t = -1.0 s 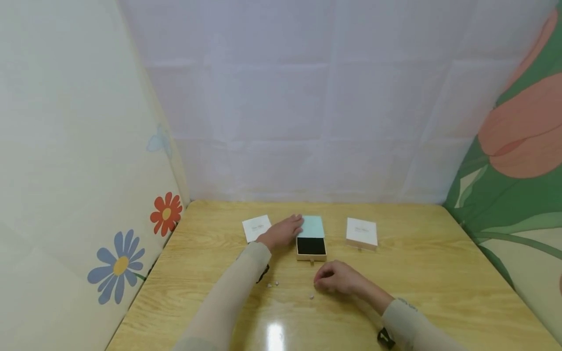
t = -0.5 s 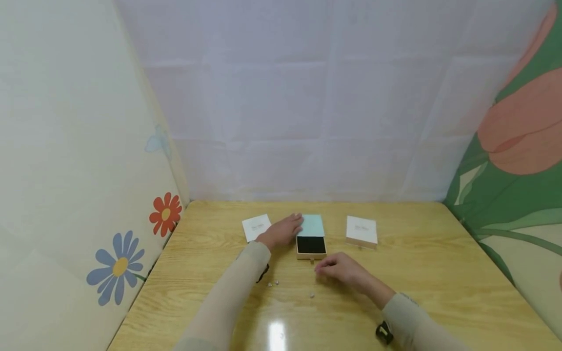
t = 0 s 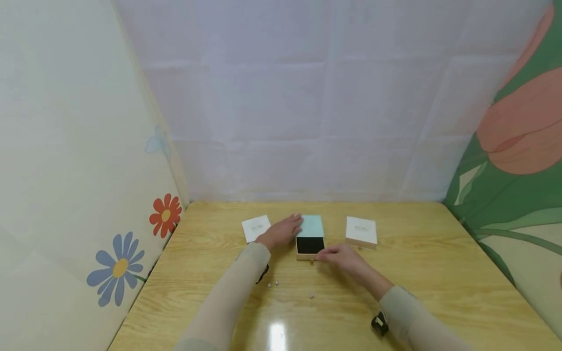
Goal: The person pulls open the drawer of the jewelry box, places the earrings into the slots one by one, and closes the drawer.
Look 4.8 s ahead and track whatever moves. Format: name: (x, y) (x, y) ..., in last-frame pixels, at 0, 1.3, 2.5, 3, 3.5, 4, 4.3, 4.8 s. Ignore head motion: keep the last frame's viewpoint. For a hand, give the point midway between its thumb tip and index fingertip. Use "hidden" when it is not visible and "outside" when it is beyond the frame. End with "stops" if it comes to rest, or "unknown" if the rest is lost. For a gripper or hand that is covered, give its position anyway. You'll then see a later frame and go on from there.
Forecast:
right hand: (322, 260) (319, 246) stops

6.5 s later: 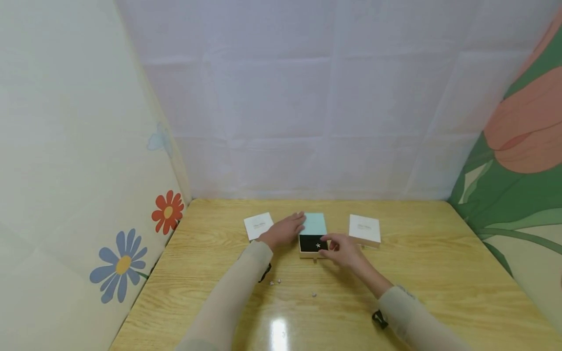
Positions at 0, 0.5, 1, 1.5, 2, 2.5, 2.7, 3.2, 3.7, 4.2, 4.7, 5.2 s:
right hand: (325, 248) (324, 256) (321, 269) (320, 286) (319, 297) stops

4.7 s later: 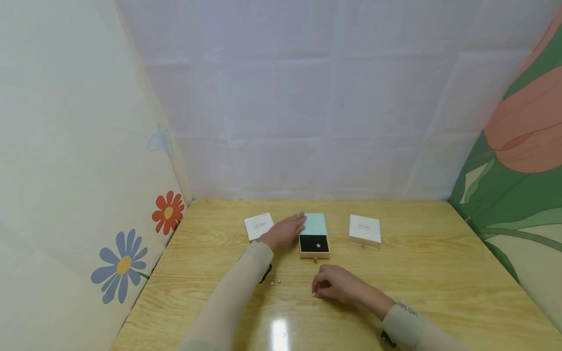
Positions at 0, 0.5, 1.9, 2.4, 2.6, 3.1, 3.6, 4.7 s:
silver star earring: (314, 294) (314, 295) hidden hidden hidden hidden hidden (309, 247)
right hand: (320, 298) (319, 298) (319, 285) (319, 276) (319, 272) (317, 263) (317, 254) (316, 249)

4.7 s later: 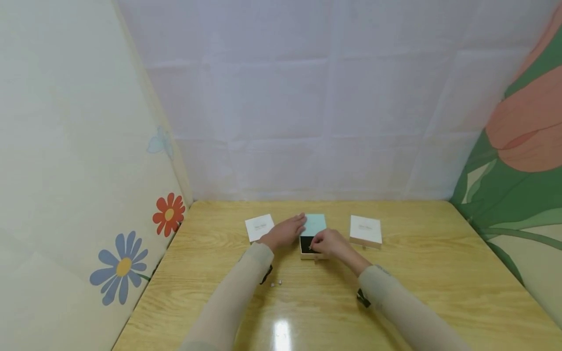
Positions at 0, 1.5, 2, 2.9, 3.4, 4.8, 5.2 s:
right hand: (317, 250) (312, 250) (313, 250) (313, 250) (314, 249) (323, 253) (322, 262)

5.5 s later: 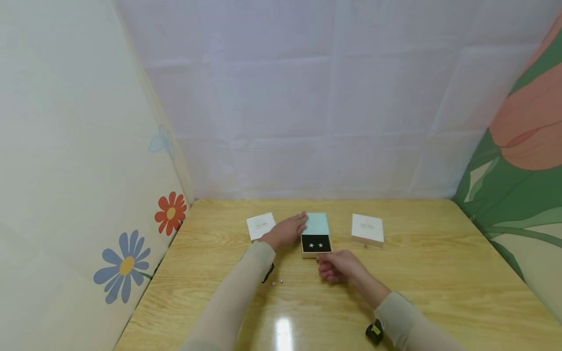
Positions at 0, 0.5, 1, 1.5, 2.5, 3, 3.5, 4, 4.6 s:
right hand: (323, 264) (321, 263) (321, 262) (319, 261) (319, 257) (318, 254) (319, 252) (317, 249) (316, 247)

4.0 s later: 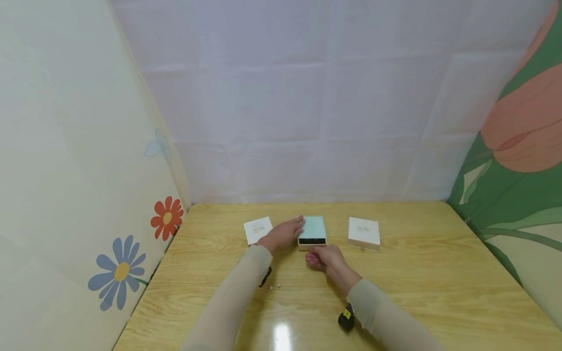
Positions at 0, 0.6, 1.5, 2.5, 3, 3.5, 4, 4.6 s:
right hand: (314, 252) (314, 250) (313, 248) (313, 245) (313, 245) (312, 245) (310, 243) (298, 245)

